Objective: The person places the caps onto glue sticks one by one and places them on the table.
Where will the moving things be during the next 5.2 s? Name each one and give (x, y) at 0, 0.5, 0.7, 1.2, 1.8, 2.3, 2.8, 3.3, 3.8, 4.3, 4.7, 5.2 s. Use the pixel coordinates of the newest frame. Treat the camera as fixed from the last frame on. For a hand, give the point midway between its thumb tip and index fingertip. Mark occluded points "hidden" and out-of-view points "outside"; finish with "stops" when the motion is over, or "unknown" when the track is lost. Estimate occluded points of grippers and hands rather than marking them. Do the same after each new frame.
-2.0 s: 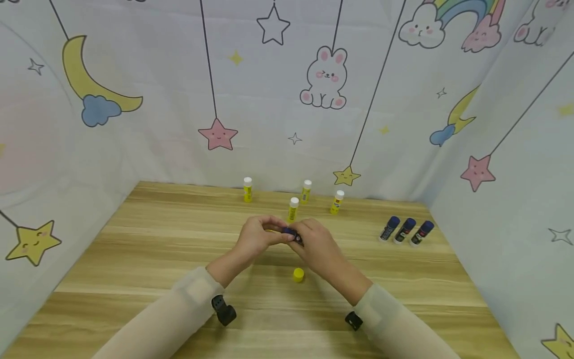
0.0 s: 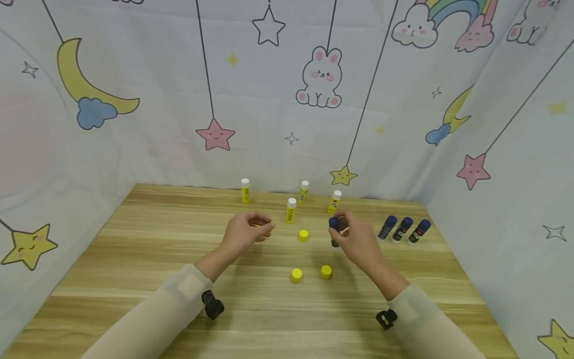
dark blue glue stick: (335, 231) (356, 229) (361, 228) (367, 228) stops
left hand: (269, 223) (258, 219) (254, 218) (246, 212) (240, 208) (238, 204) (237, 202) (237, 198) (237, 193) (240, 190) stops
right hand: (325, 223) (347, 219) (355, 219) (361, 220) (364, 218) (366, 218) (354, 227) (346, 234) (339, 237) (335, 238) (331, 239) (325, 243)

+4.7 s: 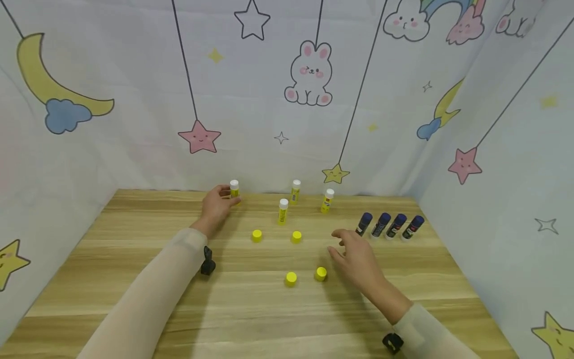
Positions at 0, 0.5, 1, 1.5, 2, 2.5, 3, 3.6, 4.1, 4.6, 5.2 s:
yellow glue stick: (234, 190) (235, 191) (235, 192) (237, 192) (242, 192) (249, 192) (250, 192) (252, 201) (254, 210) (254, 217) (255, 224)
yellow glue stick cap: (321, 273) (321, 273) (321, 273) (321, 273) (321, 273) (320, 272) (321, 272) (321, 266) (320, 260) (316, 254) (313, 248)
left hand: (232, 192) (234, 192) (233, 192) (234, 190) (239, 190) (248, 191) (248, 192) (251, 202) (253, 211) (252, 218) (254, 224)
right hand: (325, 240) (318, 244) (315, 248) (312, 253) (308, 258) (309, 268) (311, 272) (314, 265) (313, 259) (308, 254) (305, 246)

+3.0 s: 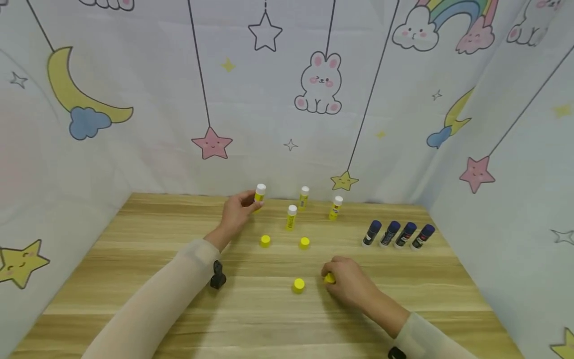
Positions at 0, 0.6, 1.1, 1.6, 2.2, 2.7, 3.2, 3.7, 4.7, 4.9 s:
yellow glue stick: (259, 196) (261, 206) (263, 215) (263, 221) (264, 229) (265, 234) (269, 239) (275, 243) (280, 247) (280, 248)
yellow glue stick cap: (329, 278) (330, 272) (328, 266) (324, 260) (321, 253) (317, 245) (311, 242) (303, 244) (299, 247) (299, 248)
left hand: (257, 197) (260, 206) (262, 216) (261, 222) (263, 229) (265, 234) (270, 239) (275, 243) (280, 245) (281, 247)
right hand: (319, 278) (322, 271) (321, 265) (316, 259) (313, 251) (309, 243) (305, 238) (300, 238) (293, 241) (293, 243)

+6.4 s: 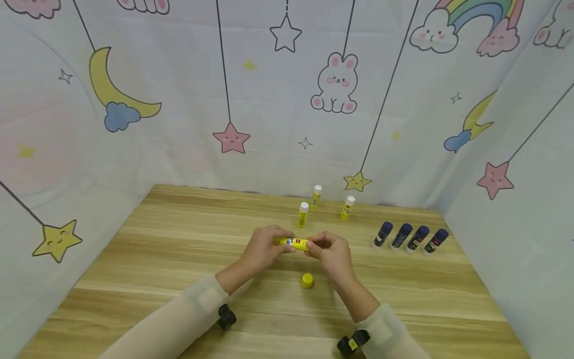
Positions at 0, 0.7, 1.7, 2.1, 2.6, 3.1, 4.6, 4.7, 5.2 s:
yellow glue stick: (292, 242) (296, 239) (326, 234) (339, 232) (348, 233) (358, 235) (361, 234) stops
yellow glue stick cap: (307, 244) (312, 241) (342, 236) (352, 230) hidden hidden (365, 226) stops
left hand: (291, 243) (292, 239) (281, 221) (280, 217) (286, 213) (291, 211) (302, 213) stops
right hand: (301, 241) (306, 237) (335, 230) (344, 226) (348, 224) (353, 223) stops

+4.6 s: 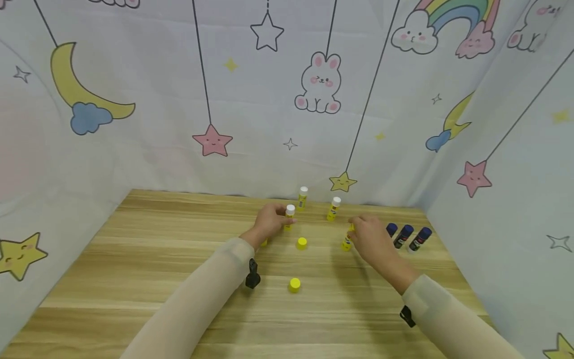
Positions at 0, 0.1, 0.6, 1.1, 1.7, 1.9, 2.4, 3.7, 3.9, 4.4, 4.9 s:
yellow glue stick: (290, 216) (289, 217) (290, 217) (289, 216) (287, 209) (287, 207) (282, 211) (267, 220) (266, 221) (263, 225) (261, 228)
left hand: (288, 216) (288, 216) (289, 216) (288, 215) (287, 206) (286, 204) (284, 208) (268, 221) (267, 222) (264, 225) (262, 230)
right hand: (342, 227) (342, 227) (341, 228) (339, 227) (330, 229) (326, 232) (317, 239) (284, 279) (283, 283) (282, 282) (280, 276)

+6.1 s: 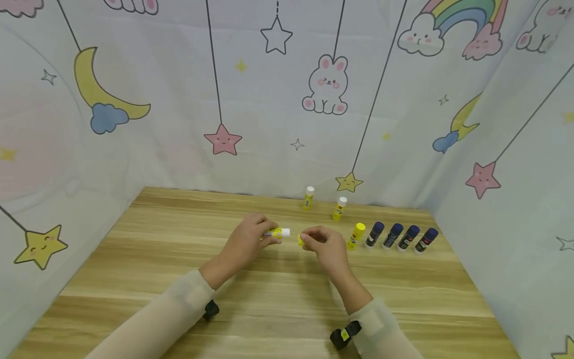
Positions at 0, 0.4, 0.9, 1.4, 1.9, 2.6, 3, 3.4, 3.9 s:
yellow glue stick: (274, 233) (278, 236) (281, 235) (281, 235) (282, 237) (286, 237) (288, 237) (287, 237) (292, 235)
left hand: (274, 236) (276, 238) (278, 238) (280, 238) stops

